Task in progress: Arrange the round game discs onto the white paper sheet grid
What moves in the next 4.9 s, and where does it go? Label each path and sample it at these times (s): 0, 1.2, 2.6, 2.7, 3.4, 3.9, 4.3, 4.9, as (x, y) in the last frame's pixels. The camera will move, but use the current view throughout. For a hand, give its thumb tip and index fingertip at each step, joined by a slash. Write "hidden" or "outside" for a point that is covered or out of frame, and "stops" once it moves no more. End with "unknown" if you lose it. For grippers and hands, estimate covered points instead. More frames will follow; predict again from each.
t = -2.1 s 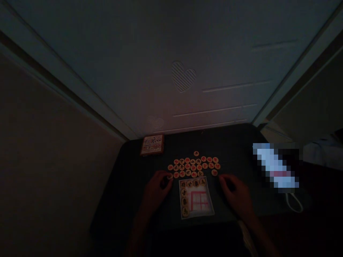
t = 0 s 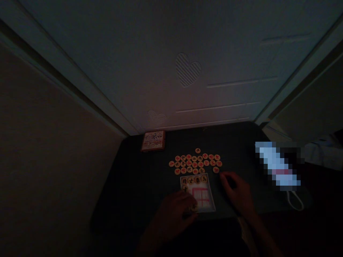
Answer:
round wooden game disc: (177, 164) (177, 164) (177, 164) (177, 164) (170, 166) (181, 178) hidden hidden
left hand: (194, 217)/(198, 208) (173, 170)/(177, 166) (170, 168)/(174, 164) (170, 169)/(177, 166) (169, 174)/(169, 165) (180, 183)/(179, 176) (202, 199)/(203, 190) (187, 210)/(193, 201)
right hand: (222, 177)/(220, 176) (222, 177)/(220, 176) (221, 177)/(220, 175) (221, 177)/(220, 175) (220, 177)/(218, 176) (219, 180)/(216, 179) (203, 191)/(199, 189) (203, 204)/(196, 204)

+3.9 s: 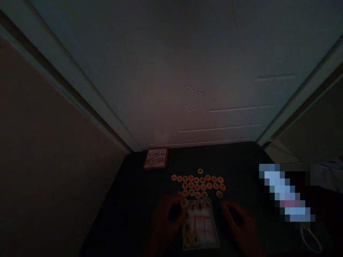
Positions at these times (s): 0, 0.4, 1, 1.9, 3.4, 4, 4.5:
round wooden game disc: (184, 203) hidden hidden hidden (203, 241) stops
left hand: (182, 208)/(182, 200) (206, 230)/(207, 220) (189, 244)/(196, 233) (192, 247)/(197, 235) (193, 195)/(194, 194) (194, 193)/(193, 192) (197, 196)/(193, 192)
right hand: (224, 208)/(220, 206) (207, 221)/(203, 217) (207, 237)/(199, 236) (210, 239)/(203, 240) (216, 200)/(206, 200) stops

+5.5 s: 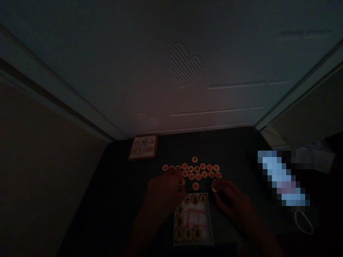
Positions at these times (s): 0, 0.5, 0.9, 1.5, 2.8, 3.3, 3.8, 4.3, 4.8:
round wooden game disc: (183, 183) (167, 197) (168, 191) (169, 191) (169, 191) (170, 191) (168, 192) hidden hidden
round wooden game disc: (214, 186) (219, 196) (218, 191) (206, 212) hidden (205, 209) (205, 209) hidden hidden
left hand: (179, 185)/(180, 181) (163, 201)/(164, 200) (166, 205)/(167, 198) (183, 243)/(181, 220) (200, 215)/(204, 213) (171, 195)/(171, 192) (168, 196)/(167, 192) (203, 226)/(203, 224) (202, 226)/(203, 223)
right hand: (218, 196)/(212, 188) (222, 202)/(220, 194) (220, 197)/(218, 191) (210, 223)/(203, 211) (217, 208)/(212, 206) (212, 213)/(210, 204) (211, 210)/(210, 200) (217, 207)/(212, 200) (216, 207)/(212, 202)

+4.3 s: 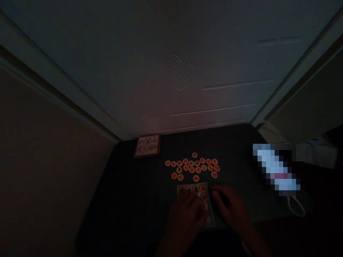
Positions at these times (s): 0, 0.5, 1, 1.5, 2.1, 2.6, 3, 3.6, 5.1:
left hand: (203, 212)/(203, 210) (203, 212)/(203, 209) (203, 212)/(206, 212) (197, 210)/(203, 208) (197, 211)/(204, 205) (199, 208)/(204, 205) (200, 210)/(204, 207) (201, 208)/(206, 205) (179, 206)/(179, 206)
right hand: (215, 195)/(211, 190) (215, 195)/(211, 191) (215, 194)/(211, 192) (209, 200)/(209, 190) (209, 199)/(208, 190) (211, 203)/(208, 191) (211, 203)/(208, 192) (212, 202)/(208, 193) (208, 228)/(199, 218)

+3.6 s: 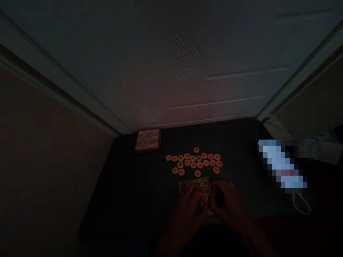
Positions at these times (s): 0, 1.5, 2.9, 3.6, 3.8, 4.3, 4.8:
left hand: (203, 203)/(207, 201) (180, 201)/(179, 201) (204, 207)/(206, 203) (198, 199)/(202, 198) (185, 189)/(185, 182) (194, 188)/(193, 177) (194, 188)/(192, 177)
right hand: (213, 197)/(210, 188) (209, 223)/(200, 213) (222, 199)/(217, 194) stops

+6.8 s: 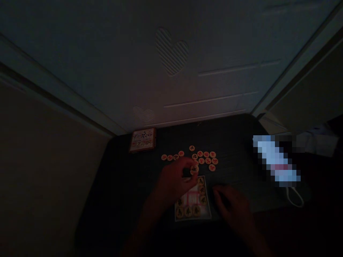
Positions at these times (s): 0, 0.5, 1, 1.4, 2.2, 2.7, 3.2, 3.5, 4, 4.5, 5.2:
round wooden game disc: (194, 170) (208, 192) (216, 185) (217, 178) (206, 191) (196, 206) (198, 206) (197, 206) hidden hidden hidden
left hand: (194, 175)/(195, 165) (206, 196)/(209, 189) (173, 188)/(175, 184) (174, 193)/(175, 192) (168, 191)/(168, 193) stops
right hand: (217, 195)/(212, 192) (208, 195)/(209, 185) (219, 182)/(216, 176) (215, 183)/(216, 174) (207, 194)/(204, 190) (200, 209)/(195, 207) (199, 212)/(194, 209) (201, 208)/(197, 206) (203, 207)/(198, 205) (204, 208)/(191, 201) (203, 201)/(191, 191)

